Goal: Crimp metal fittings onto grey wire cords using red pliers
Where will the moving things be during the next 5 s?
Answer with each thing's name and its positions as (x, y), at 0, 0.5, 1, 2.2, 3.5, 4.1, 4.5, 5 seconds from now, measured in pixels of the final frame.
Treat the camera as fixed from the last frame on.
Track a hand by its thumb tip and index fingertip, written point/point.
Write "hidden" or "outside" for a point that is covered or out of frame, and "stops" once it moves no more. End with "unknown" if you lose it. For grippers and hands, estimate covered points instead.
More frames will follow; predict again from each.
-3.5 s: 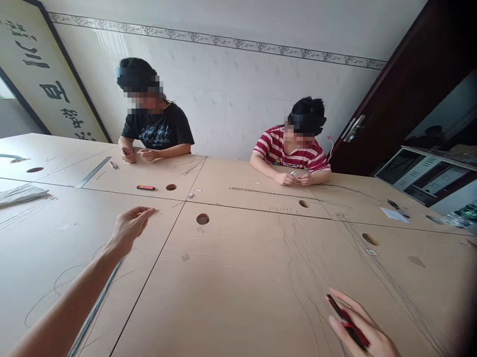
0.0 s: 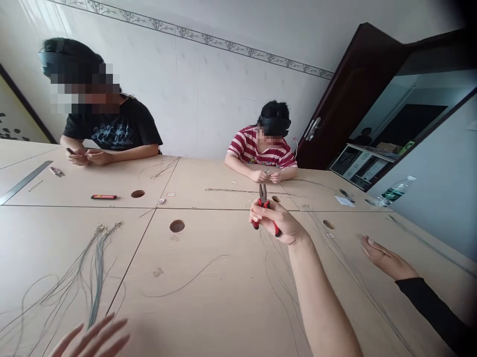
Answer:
red-handled pliers: (265, 207) (234, 225) (237, 228) (235, 232) (234, 230) (231, 232) stops
grey wire cord: (190, 281) (188, 281) (204, 267) (196, 274) (196, 271) (193, 272) stops
right hand: (254, 206)/(259, 211) (224, 220)/(227, 224) (227, 227)/(229, 233) (223, 235)/(226, 241) (221, 233)/(223, 240) (220, 234)/(222, 243) stops

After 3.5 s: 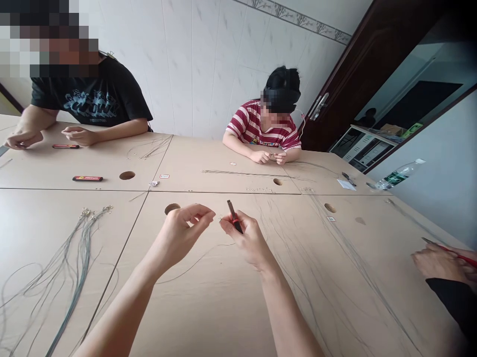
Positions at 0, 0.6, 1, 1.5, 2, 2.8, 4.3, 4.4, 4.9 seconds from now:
red-handled pliers: (236, 218) (233, 221) (233, 221) (233, 224) (243, 218) (233, 226) (227, 230) stops
grey wire cord: (194, 264) (190, 266) (189, 269) (191, 269) (195, 268) (193, 275) stops
left hand: (213, 215)/(214, 223) (217, 220)/(219, 220) (215, 218)/(215, 229) (217, 213)/(219, 224) (217, 213)/(216, 225) (219, 220)/(219, 230) (215, 224)/(217, 235) stops
right hand: (221, 221)/(224, 228) (220, 223)/(222, 232) (219, 226)/(218, 231) (218, 225)/(220, 234) (229, 220)/(227, 223) (229, 228)/(228, 231) stops

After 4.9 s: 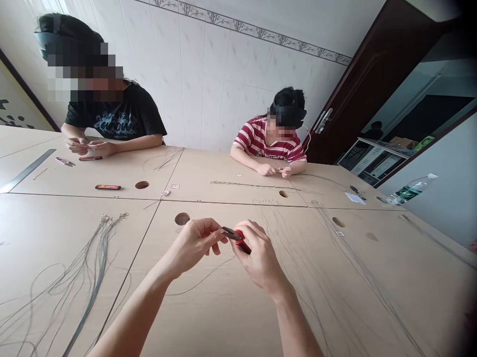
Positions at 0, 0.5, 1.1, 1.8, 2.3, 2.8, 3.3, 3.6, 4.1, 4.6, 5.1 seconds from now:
red-handled pliers: (238, 238) (242, 236) (248, 230) (242, 234) (245, 232) (244, 233) (240, 232) (239, 233) (238, 236) (240, 235) (244, 235)

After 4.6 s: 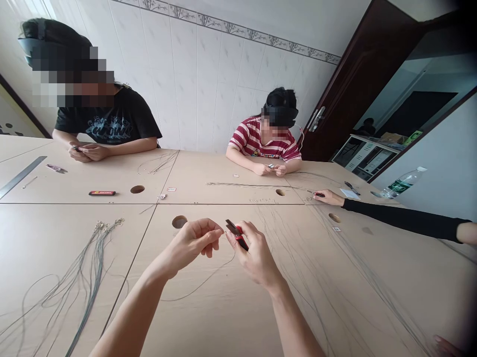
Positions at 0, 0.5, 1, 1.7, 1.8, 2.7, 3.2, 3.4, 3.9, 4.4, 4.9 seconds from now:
red-handled pliers: (238, 235) (242, 235) (241, 235) (241, 236) (242, 236) (251, 233) (259, 227) (249, 233) (248, 235) (247, 231) (242, 235)
grey wire cord: (201, 285) (200, 288) (199, 289) (198, 292) (198, 292) (197, 298) (211, 249) (194, 228) (171, 266) (158, 299) (196, 224)
left hand: (223, 230)/(222, 240) (226, 239)/(228, 243) (224, 235)/(226, 239) (221, 231)/(218, 240) (221, 230)/(218, 240) (221, 243)/(223, 212) (210, 294)/(212, 317) (142, 260)/(151, 309) (184, 242)/(193, 238) (227, 261)/(227, 269) (144, 199)/(134, 215)
right hand: (231, 234)/(233, 240) (229, 235)/(232, 242) (227, 237)/(229, 246) (226, 239)/(229, 246) (227, 239)/(229, 246) (238, 234)/(239, 242) (245, 228)/(249, 240) (236, 234)/(239, 245) (235, 234)/(239, 242) (234, 231)/(237, 237) (230, 235)/(233, 243)

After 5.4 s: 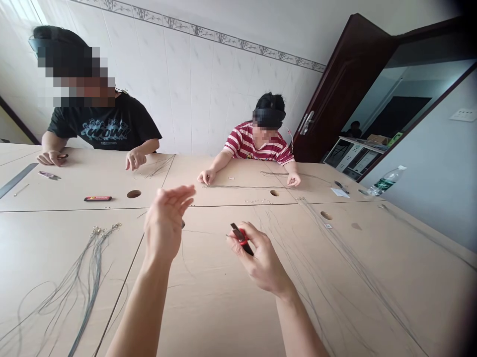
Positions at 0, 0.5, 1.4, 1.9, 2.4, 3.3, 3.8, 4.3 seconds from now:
red-handled pliers: (241, 239) (253, 230) (241, 234) (240, 235) (240, 236) (241, 235) (241, 235) (242, 232)
grey wire cord: (186, 243) (190, 282) (209, 222) (211, 229) (198, 246) stops
left hand: (162, 190)/(186, 192) (230, 228)/(229, 258) (178, 199)/(188, 200) (216, 208)/(226, 212) (226, 225)/(221, 242) (225, 227)/(222, 242) (225, 233)/(223, 243) (220, 233)/(219, 241)
right hand: (231, 239)/(234, 245) (242, 230)/(243, 233) (232, 233)/(233, 240) (231, 235)/(234, 239) (232, 238)/(235, 244) (233, 237)/(238, 242) (233, 237)/(237, 241) (234, 233)/(237, 238)

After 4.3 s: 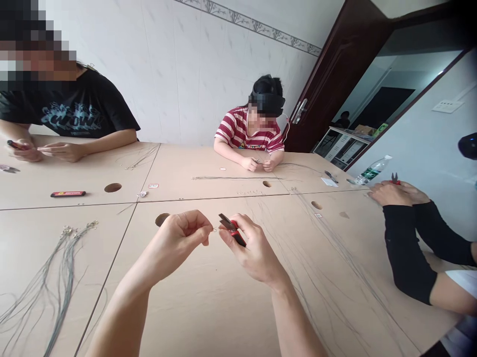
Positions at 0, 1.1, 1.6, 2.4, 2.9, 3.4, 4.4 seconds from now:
grey wire cord: (179, 250) (206, 240) (208, 240) (208, 242) (207, 242) (207, 243) (204, 235)
left hand: (208, 231)/(207, 241) (203, 238)/(205, 245) (205, 239)/(203, 249) (206, 240)/(202, 251) (207, 239)/(202, 251) (204, 241)/(201, 251) (201, 234)/(201, 243)
right hand: (223, 231)/(227, 236) (237, 223)/(235, 230) (235, 222)/(234, 230) (234, 222)/(234, 230) (234, 221)/(235, 228) (234, 221)/(236, 228) (241, 218)/(245, 226)

